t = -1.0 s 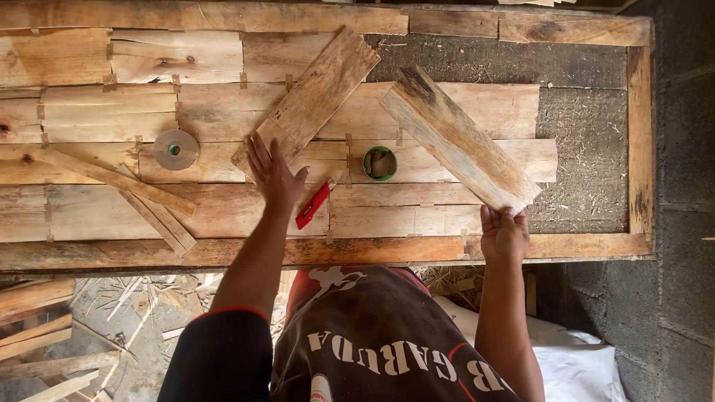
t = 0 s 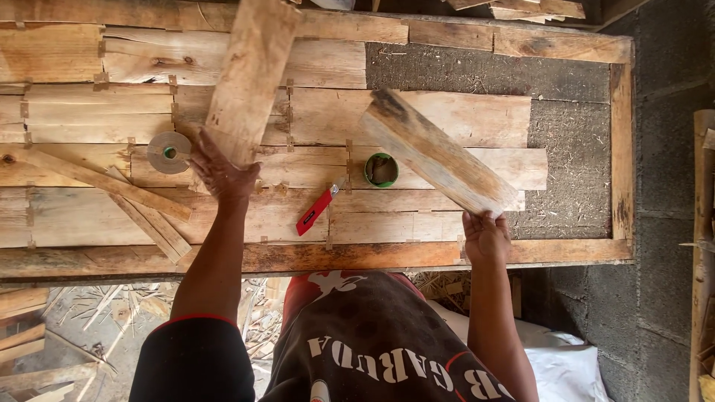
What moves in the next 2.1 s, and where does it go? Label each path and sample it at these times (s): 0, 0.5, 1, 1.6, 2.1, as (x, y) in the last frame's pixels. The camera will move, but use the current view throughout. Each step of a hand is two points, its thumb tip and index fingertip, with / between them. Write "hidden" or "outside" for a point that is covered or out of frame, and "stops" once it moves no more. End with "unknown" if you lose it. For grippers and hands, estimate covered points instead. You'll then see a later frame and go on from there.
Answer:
tan wood veneer sheet: (248, 84) (241, 127) stops
dark-stained wood veneer sheet: (439, 154) (411, 151) (405, 170) (421, 189) (428, 200)
left hand: (261, 167)/(198, 128) (261, 161)/(208, 143) (312, 149)/(311, 146) (327, 171)/(327, 176) (331, 192)/(331, 197)
right hand: (492, 212)/(490, 208) (485, 188)/(482, 182) (483, 190)/(481, 184) (495, 202)/(494, 195) (506, 203)/(505, 194)

